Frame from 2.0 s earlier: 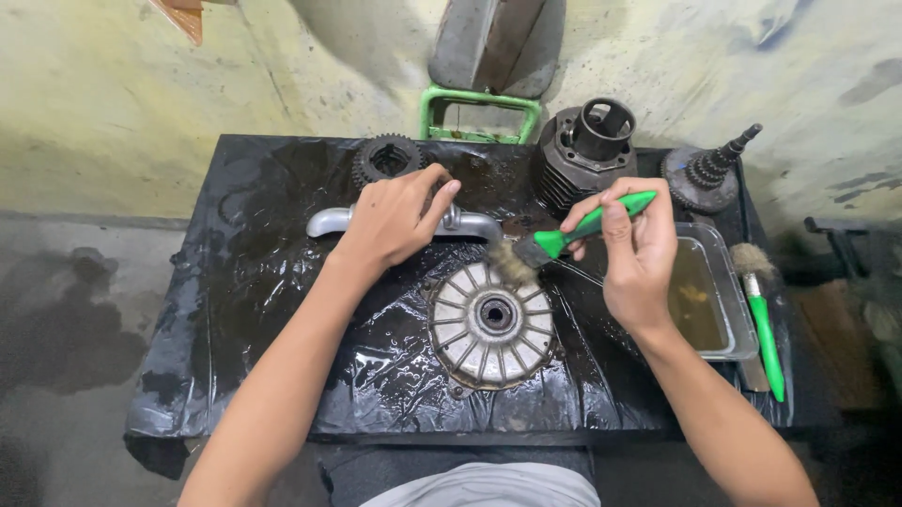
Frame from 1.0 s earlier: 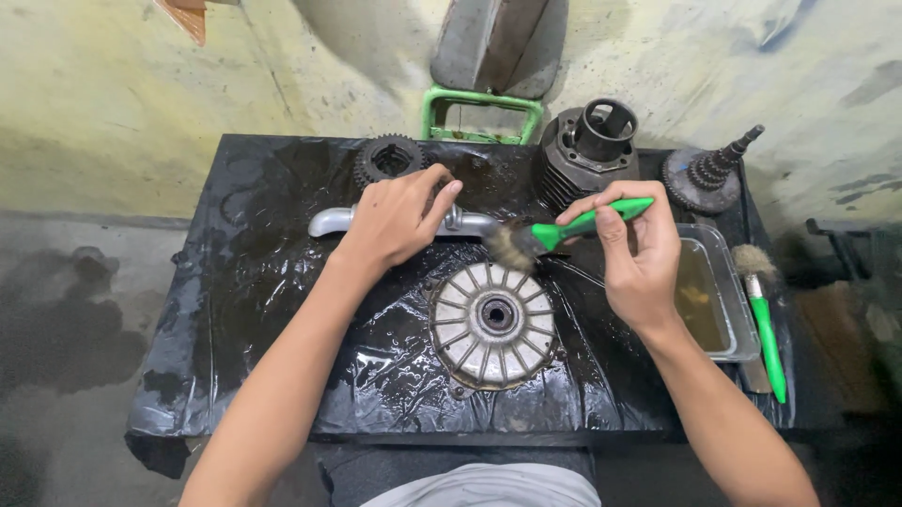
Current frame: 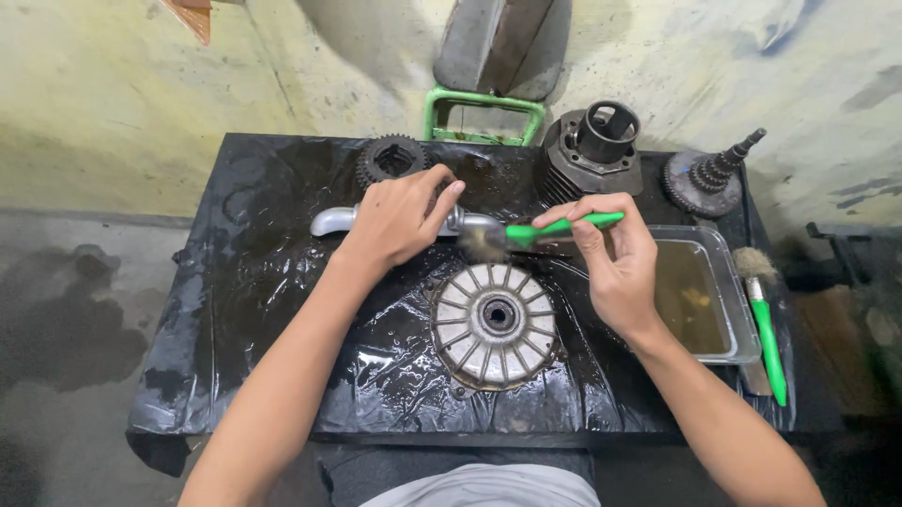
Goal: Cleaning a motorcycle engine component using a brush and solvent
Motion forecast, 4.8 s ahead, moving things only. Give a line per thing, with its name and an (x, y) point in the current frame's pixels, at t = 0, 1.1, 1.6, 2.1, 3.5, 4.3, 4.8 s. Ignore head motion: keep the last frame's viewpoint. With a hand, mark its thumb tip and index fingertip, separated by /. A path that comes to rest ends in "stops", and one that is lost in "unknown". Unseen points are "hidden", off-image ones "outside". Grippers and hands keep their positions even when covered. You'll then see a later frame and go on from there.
green-handled paintbrush: (540, 231) (496, 266) (518, 273) (483, 289) (488, 302) (505, 302) (496, 313)
right hand: (583, 217)/(576, 218) (535, 262)/(518, 266) (564, 253)/(544, 261) (517, 284)/(503, 290) (523, 293)/(506, 298) (543, 281)/(523, 292) (531, 301)/(512, 307)

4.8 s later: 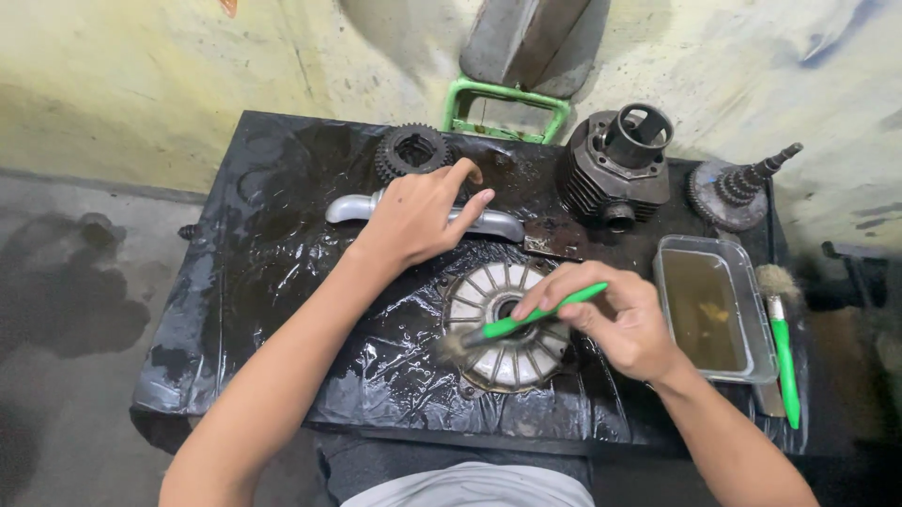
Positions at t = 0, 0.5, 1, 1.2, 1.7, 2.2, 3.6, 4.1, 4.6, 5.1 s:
green-handled paintbrush: (521, 318) (535, 315) (514, 325) (540, 310) (534, 322) (546, 326) (566, 314) (549, 329) (554, 312) (569, 314)
right hand: (560, 309)/(538, 313) (576, 296)/(553, 304) (552, 314)/(533, 320) (585, 300)/(559, 303) (574, 306)/(549, 314) (584, 312)/(561, 319) (606, 280)/(582, 290) (583, 303)/(564, 313) (595, 290)/(573, 296) (611, 290)/(587, 302)

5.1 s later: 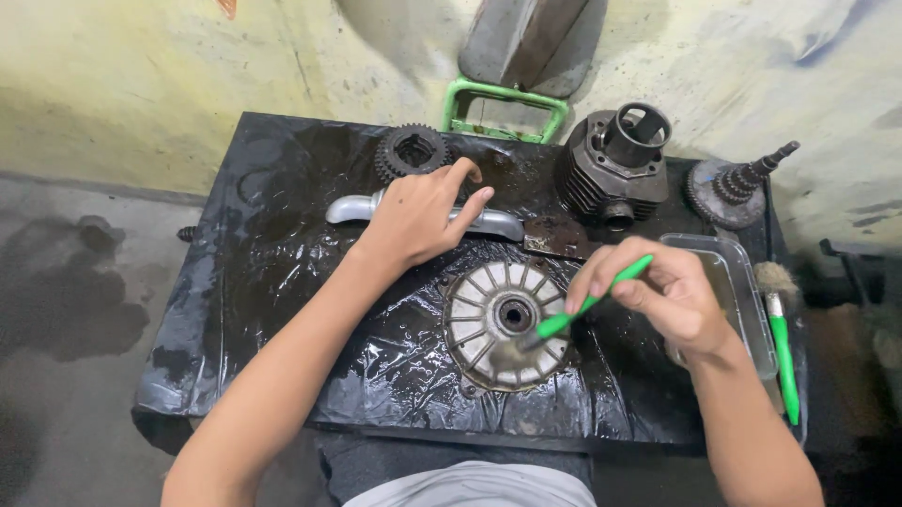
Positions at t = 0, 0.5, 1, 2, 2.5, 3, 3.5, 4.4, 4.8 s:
green-handled paintbrush: (571, 313) (573, 330) (579, 334) (590, 295) (591, 302) (593, 289) (596, 282) (616, 271) (612, 273)
right hand: (613, 288)/(589, 300) (615, 309)/(592, 324) (617, 316)/(597, 334) (623, 269)/(600, 283) (618, 272)/(597, 285) (628, 261)/(606, 275) (637, 250)/(623, 257) (648, 239)/(639, 247) (643, 239)/(632, 247)

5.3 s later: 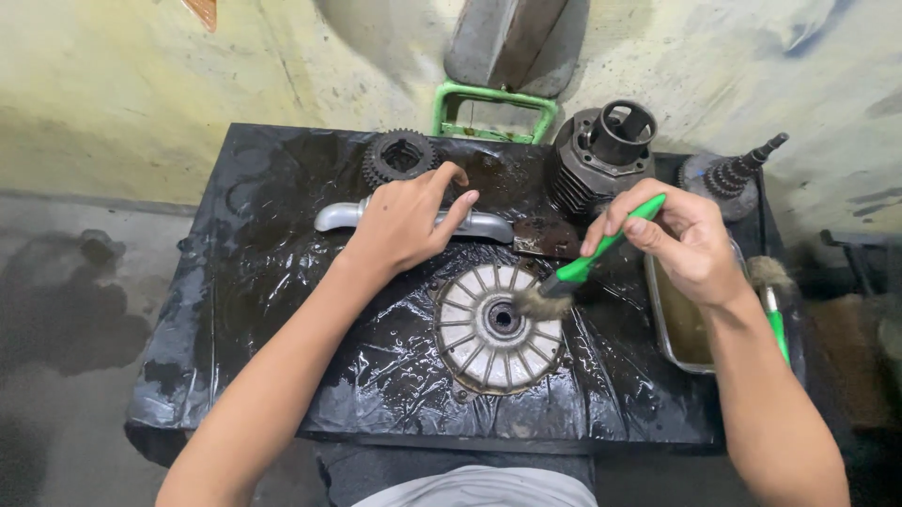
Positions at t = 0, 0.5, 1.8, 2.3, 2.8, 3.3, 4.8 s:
green-handled paintbrush: (589, 258) (605, 246) (582, 230) (583, 235) (570, 232) (563, 232) (533, 239)
right hand: (628, 227)/(615, 232) (634, 208)/(626, 215) (622, 193)/(608, 204) (632, 189)/(614, 202) (618, 196)/(602, 205) (615, 195)/(597, 203) (566, 221)/(554, 228)

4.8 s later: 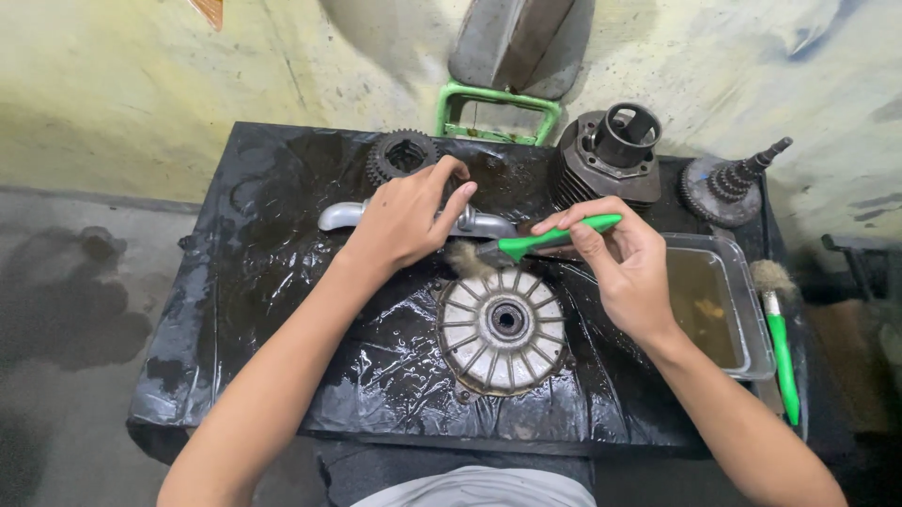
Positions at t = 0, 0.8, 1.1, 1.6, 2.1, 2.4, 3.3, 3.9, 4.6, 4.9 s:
green-handled paintbrush: (536, 241) (528, 272) (527, 273) (509, 272) (528, 272) (526, 274) (497, 292) (509, 290) (500, 293) (511, 309)
right hand: (569, 222)/(557, 230) (564, 251)/(546, 264) (567, 254)/(548, 267) (543, 268)/(527, 274) (567, 255)/(549, 268) (567, 258)/(547, 270) (534, 285)/(517, 293) (544, 282)/(526, 288) (543, 284)/(525, 292) (546, 296)/(527, 305)

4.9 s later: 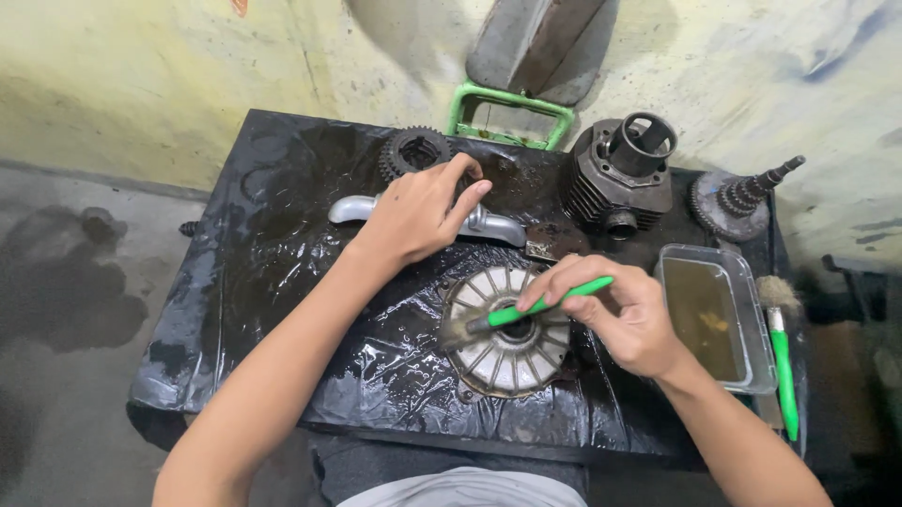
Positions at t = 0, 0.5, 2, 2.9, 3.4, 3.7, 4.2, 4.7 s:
green-handled paintbrush: (526, 310) (528, 310) (510, 332) (537, 337) (534, 331) (536, 345) (601, 360) (587, 412)
right hand: (562, 299)/(541, 307) (566, 298)/(545, 307) (546, 316)/(527, 324) (570, 333)/(554, 341) (567, 330)/(555, 337) (573, 336)/(563, 343) (656, 386)/(641, 389) (616, 466)/(612, 451)

